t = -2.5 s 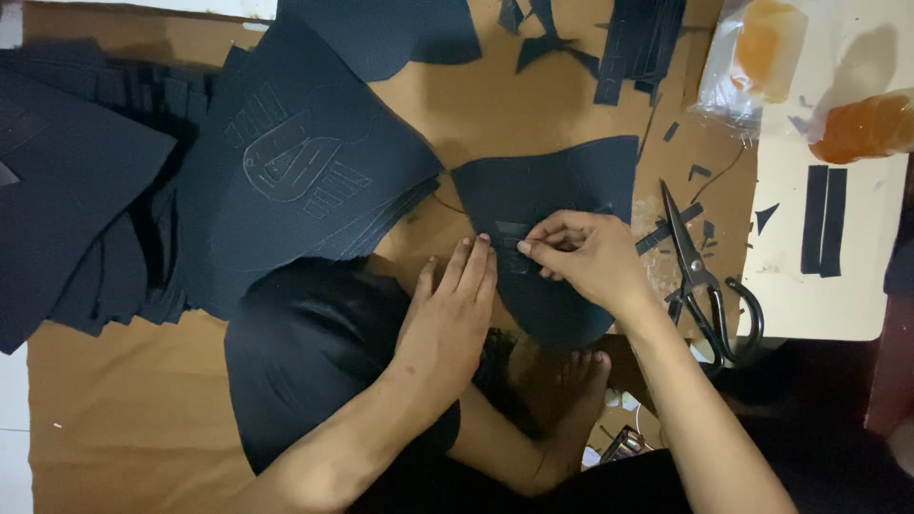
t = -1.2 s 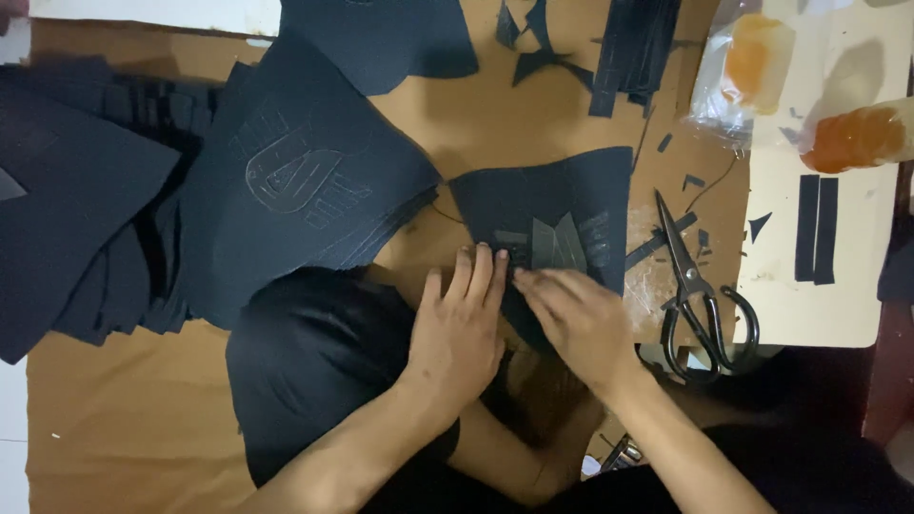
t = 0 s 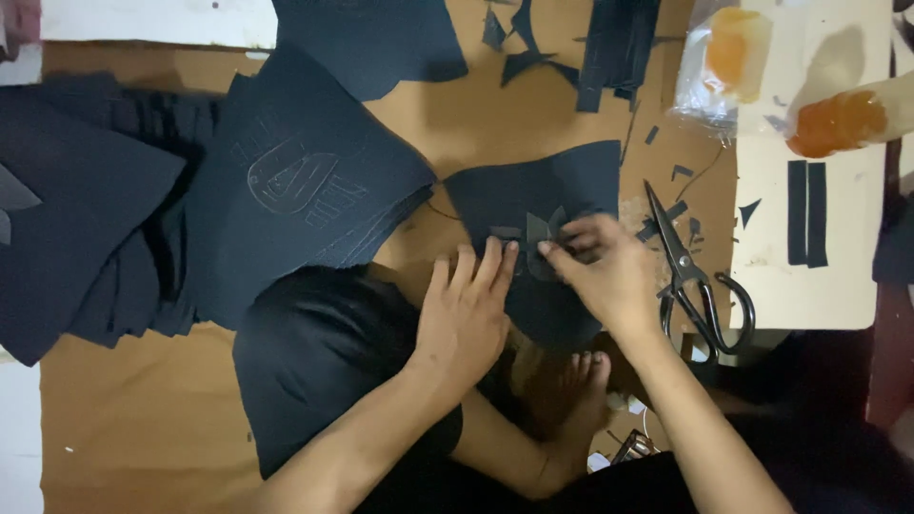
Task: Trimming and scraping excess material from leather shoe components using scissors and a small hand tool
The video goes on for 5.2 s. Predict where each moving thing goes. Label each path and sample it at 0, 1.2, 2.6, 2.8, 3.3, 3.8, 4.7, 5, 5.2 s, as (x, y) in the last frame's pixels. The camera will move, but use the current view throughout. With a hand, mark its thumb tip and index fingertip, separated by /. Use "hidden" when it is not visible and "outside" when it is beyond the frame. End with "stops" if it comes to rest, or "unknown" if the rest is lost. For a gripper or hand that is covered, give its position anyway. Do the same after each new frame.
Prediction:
black-handled metal scissors: (685, 271) (552, 380) (528, 350) (531, 339) (568, 383) (710, 278) (715, 283) stops
small black leather strip: (530, 247) (550, 255) (550, 255) (550, 255) (550, 255) (550, 255) (544, 248) (536, 284) (553, 299)
left hand: (501, 308)/(512, 247) (489, 297)/(504, 240) (491, 294)/(505, 239) (490, 293)/(504, 238) (489, 294)/(506, 237) (519, 294)/(525, 241) (481, 275)/(491, 231) (523, 280)/(521, 259) (540, 294)/(544, 287)
right hand: (548, 250)/(566, 235) (546, 395)/(605, 360) (507, 374)/(522, 368) (592, 367)/(583, 345) (563, 401)/(566, 370) (682, 306)/(736, 300) (556, 254)/(555, 244) (542, 278)/(552, 264) (538, 311)/(545, 305)

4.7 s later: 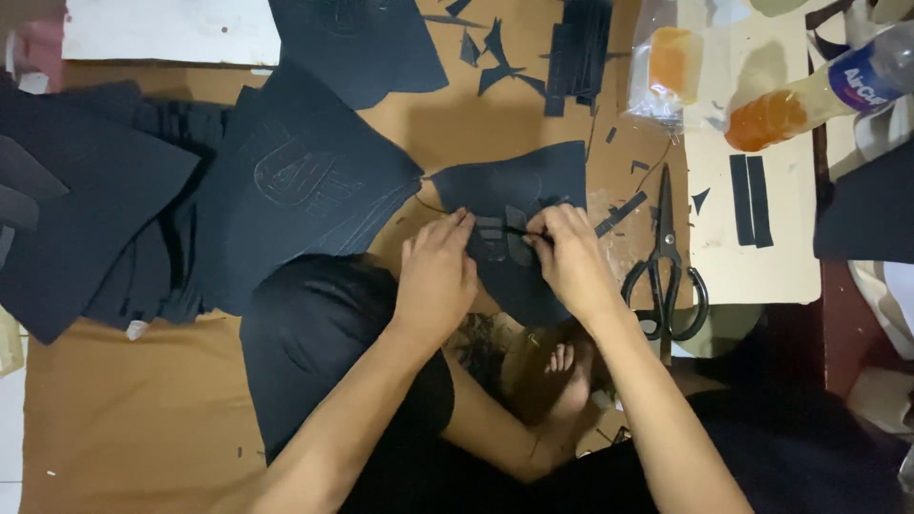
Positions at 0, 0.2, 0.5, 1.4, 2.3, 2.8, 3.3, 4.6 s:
black-handled metal scissors: (665, 250) (665, 250) (665, 250) (665, 254) (537, 376) (534, 373) (527, 365) (657, 238)
small black leather strip: (520, 231) (513, 258) (528, 267) (503, 280) (523, 280) (521, 279) (523, 274) (520, 335)
left hand: (465, 258)/(472, 219) (502, 257)/(500, 240) (516, 263)/(520, 259) (510, 276)/(513, 279) (519, 275)/(520, 281) (520, 277)/(520, 285) (522, 270)/(521, 279) (523, 338)/(516, 342)
right hand: (531, 238)/(530, 229) (519, 256)/(527, 244) (517, 284)/(523, 278) (649, 298)/(689, 295) (549, 377)/(581, 341) (545, 370)/(570, 345) (556, 362)/(574, 353) (512, 346)/(516, 320)

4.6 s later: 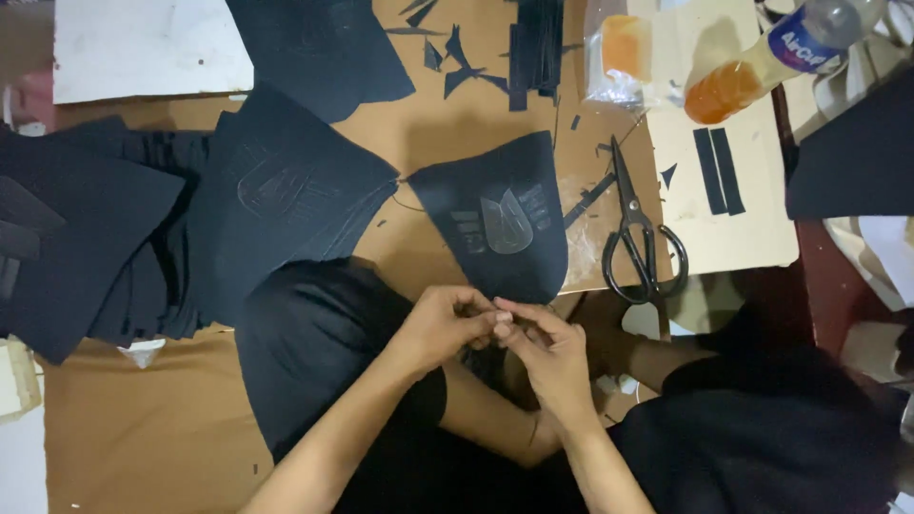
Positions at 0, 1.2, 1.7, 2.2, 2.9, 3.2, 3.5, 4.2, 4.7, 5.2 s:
black rounded shoe upper with emblem: (500, 214) (463, 155) (484, 237) stops
small black leather strip: (500, 314) hidden hidden (532, 246) (523, 242) (522, 243) (522, 243) (535, 247) (531, 251) (539, 257)
left hand: (505, 318)/(499, 323) (457, 215)/(449, 227) (518, 346)/(528, 345) (484, 273)/(493, 256) (476, 281)/(493, 256) (477, 281)/(493, 256) (477, 278)/(493, 254) (495, 271)/(516, 244) (492, 275)/(516, 244) (494, 259)/(518, 228)
right hand: (493, 325)/(496, 302) (581, 345)/(576, 348) (578, 303)/(581, 295) (538, 251)/(546, 248) (525, 246)/(534, 245) (526, 246)/(533, 246) (528, 248)/(533, 247) (537, 246)/(546, 247) (545, 256)/(549, 251) (615, 262)/(643, 257)

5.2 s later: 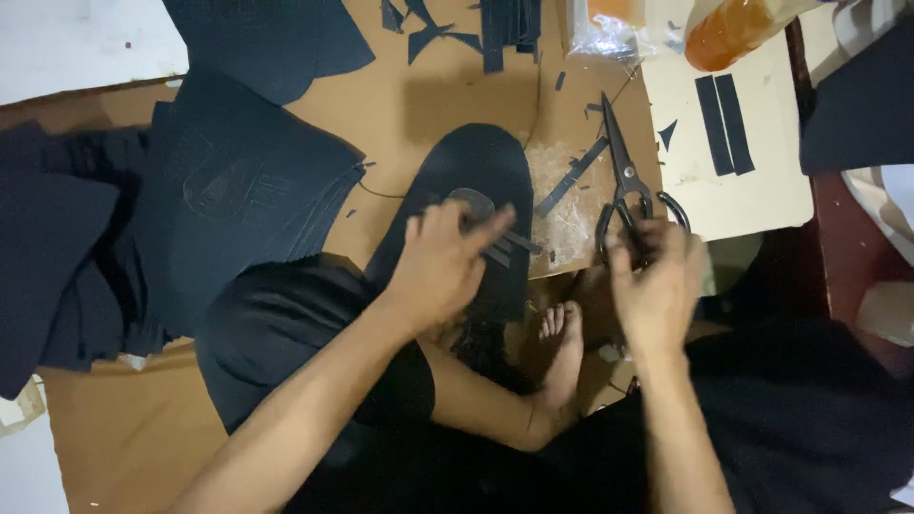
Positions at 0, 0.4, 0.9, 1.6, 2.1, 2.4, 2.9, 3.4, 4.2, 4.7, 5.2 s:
black-handled metal scissors: (630, 183) (626, 190) (596, 335) (553, 325) (544, 323) (544, 324) (571, 330) (632, 183) (624, 183) stops
small black leather strip: (523, 243) (522, 241) (526, 222) (520, 235) (520, 235) (520, 235) (520, 235) (520, 235) (535, 224) (531, 227) (518, 241)
left hand: (473, 249)/(497, 213) (459, 196)/(433, 190) (441, 203)/(409, 169) (494, 281)/(493, 225) (493, 283)/(494, 226) (491, 284)/(493, 227) (492, 278)/(494, 225) (513, 285)/(511, 230) (513, 279)/(502, 221) (496, 238)/(488, 212) (501, 236)/(505, 236)
right hand: (607, 243)/(638, 235) (625, 264)/(655, 243) (580, 374)/(592, 389) (539, 357)/(544, 359) (526, 336)/(532, 351) (522, 336)/(528, 337) (552, 353)/(551, 353) (626, 230)/(666, 212) (543, 227)/(554, 211) (543, 229)/(552, 211) (555, 242)/(556, 217)

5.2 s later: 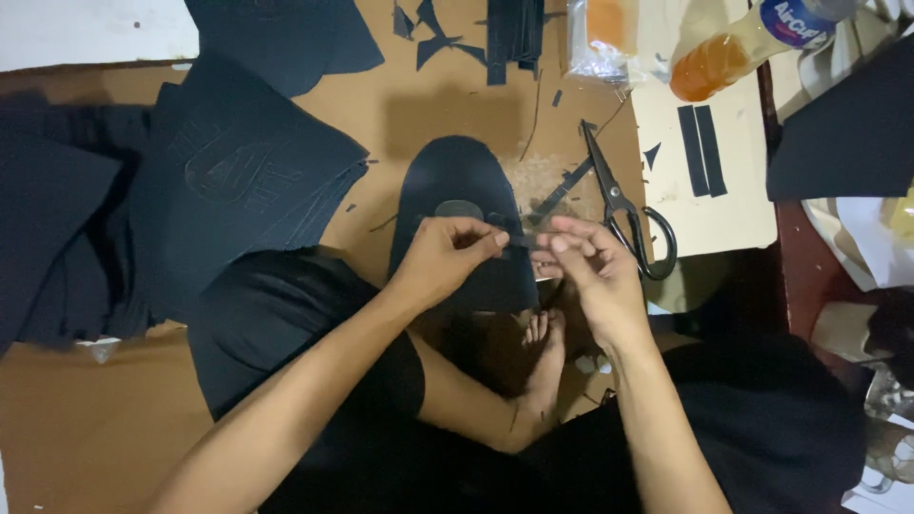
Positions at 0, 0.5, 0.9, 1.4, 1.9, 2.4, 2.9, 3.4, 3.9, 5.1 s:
black-handled metal scissors: (615, 197) (615, 197) (615, 197) (615, 197) (615, 197) (615, 197) (618, 205) (617, 243) (545, 328) (531, 306)
small black leather strip: (520, 240) (523, 220) (503, 219) stops
left hand: (502, 235)/(504, 237) (446, 217)/(446, 199) (458, 238)/(474, 219) (460, 242)/(475, 219) (474, 255)/(489, 217) (475, 257)/(490, 218) (469, 245)/(490, 216) (477, 268)/(496, 212) (477, 275)/(492, 217) (488, 274)/(493, 217)
right hand: (552, 245)/(553, 222) (535, 223)/(555, 220) (517, 221)/(533, 218) (512, 219)/(530, 217) (514, 219)/(532, 217) (507, 213)/(532, 214) (604, 230)/(630, 231) (605, 295)/(630, 274) (536, 341)/(533, 363) (515, 319)/(522, 346)

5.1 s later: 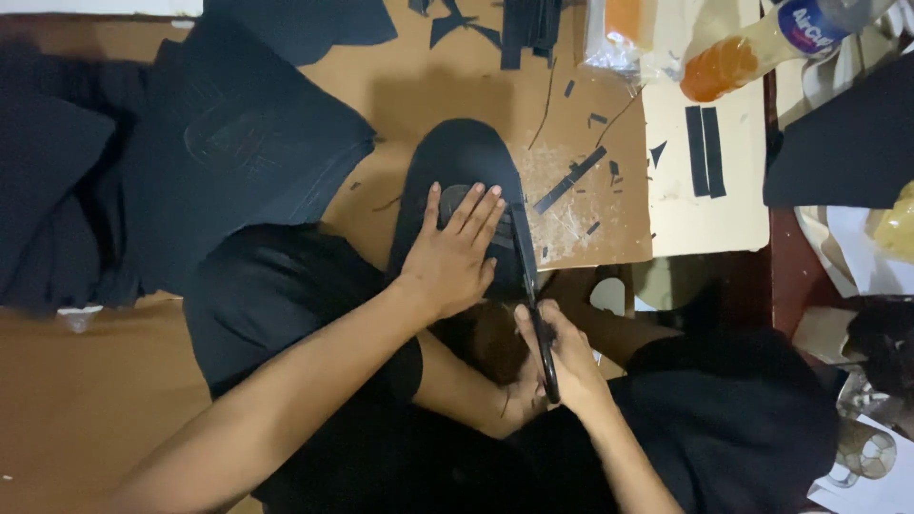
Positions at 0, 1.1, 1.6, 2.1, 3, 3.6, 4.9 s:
black-handled metal scissors: (533, 297) (535, 299) (551, 302) (617, 209) (610, 201) (616, 206) (616, 206)
left hand: (492, 263)/(501, 207) (491, 265)/(502, 208) (494, 264)/(503, 207) (508, 248)/(518, 205) (507, 251)/(497, 188) (426, 188)/(432, 137) (463, 214)/(469, 181)
right hand: (518, 309)/(522, 337) (514, 306)/(520, 340) (546, 318)/(546, 338) (609, 244)/(644, 241) (600, 179)/(625, 162) (504, 203)/(523, 225) (458, 271)/(506, 184)

